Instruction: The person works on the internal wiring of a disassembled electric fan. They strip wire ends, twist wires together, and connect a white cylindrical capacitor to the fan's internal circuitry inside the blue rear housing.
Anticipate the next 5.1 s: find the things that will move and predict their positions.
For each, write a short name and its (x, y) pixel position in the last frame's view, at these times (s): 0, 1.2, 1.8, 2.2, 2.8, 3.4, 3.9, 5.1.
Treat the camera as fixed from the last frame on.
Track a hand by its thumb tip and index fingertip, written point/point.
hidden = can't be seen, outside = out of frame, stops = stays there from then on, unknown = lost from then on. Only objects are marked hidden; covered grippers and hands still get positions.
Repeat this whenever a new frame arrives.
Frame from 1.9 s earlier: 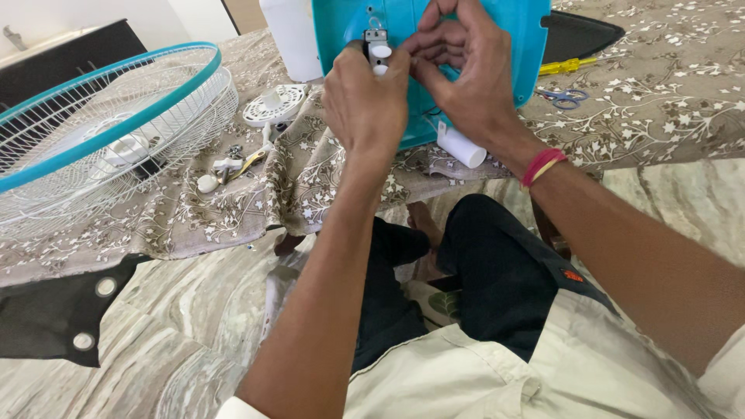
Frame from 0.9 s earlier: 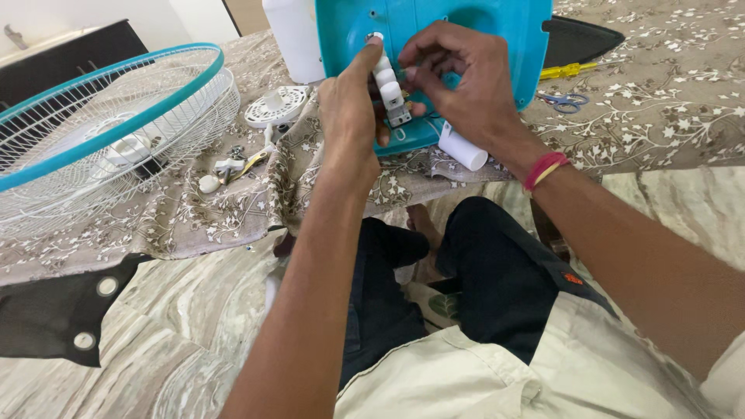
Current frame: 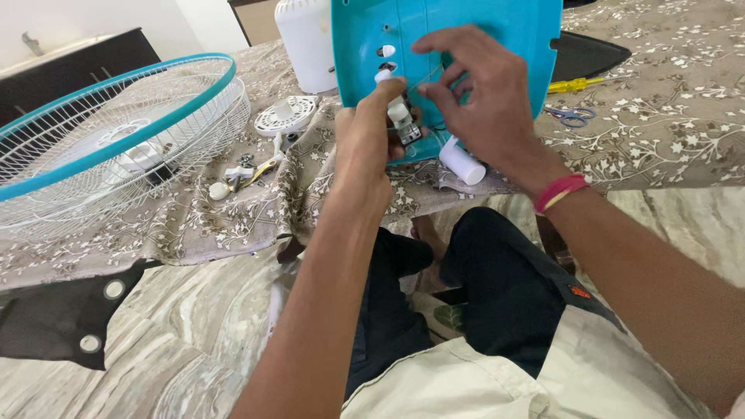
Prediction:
push-button switch assembly with white buttons: (398, 109) (408, 109) (401, 104) (404, 98) (403, 98) (404, 103) (407, 105) (445, 132)
thin white wire: (424, 81) (468, 56) (439, 73) (436, 72) (456, 74) (470, 57) (443, 85) (434, 89)
left hand: (397, 80)/(406, 95) (399, 98)/(415, 101) (394, 96)/(406, 96) (393, 90)/(410, 97) (391, 90)/(409, 97) (397, 94)/(407, 99) (420, 105)/(390, 76) (416, 63)/(406, 98)
right hand: (429, 90)/(427, 61) (485, 61)/(479, 48) (449, 68)/(439, 59) (439, 72)/(447, 62) (434, 91)/(446, 61) (465, 71)/(473, 39) (448, 69)/(458, 57) (437, 89)/(454, 60)

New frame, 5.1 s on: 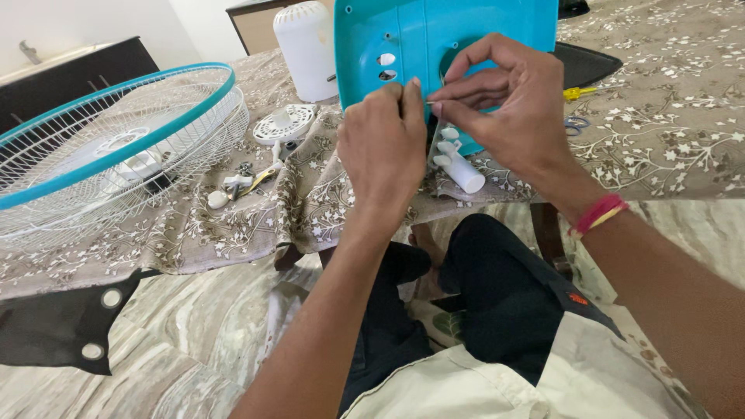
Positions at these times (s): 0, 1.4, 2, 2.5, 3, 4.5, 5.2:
push-button switch assembly with white buttons: (443, 142) (443, 142) (443, 142) (443, 142) (445, 132) (407, 90) (406, 90)
thin white wire: (432, 102) (431, 107) (430, 107) (426, 110) (461, 68) (433, 79) (430, 81)
left hand: (414, 77)/(404, 110) (400, 101)/(416, 116) (417, 105)/(415, 108) (401, 104)/(409, 124) (452, 136)/(414, 119) (397, 83)/(401, 81) (400, 81)/(402, 79)
right hand: (435, 102)/(451, 74) (432, 103)/(448, 80) (430, 105)/(450, 75) (429, 106)/(446, 89) (465, 70)/(469, 65) (438, 79)/(435, 83) (439, 82)/(431, 86)

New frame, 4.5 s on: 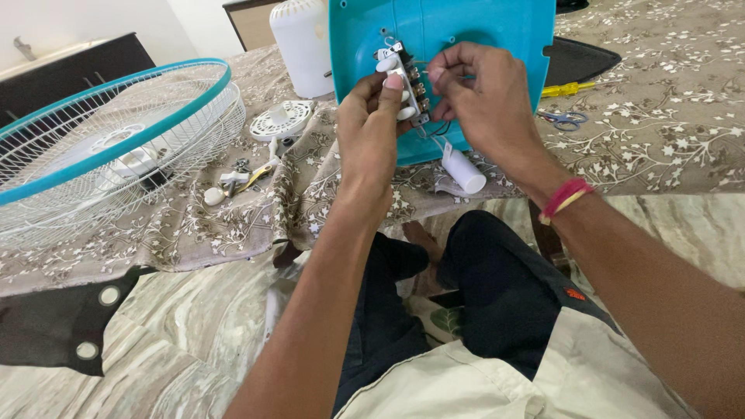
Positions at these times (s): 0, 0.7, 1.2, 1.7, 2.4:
right hand: (435, 72)/(433, 76) (436, 76)/(428, 79) (420, 83)/(424, 79) (429, 64)/(427, 66) (418, 71)/(417, 78)

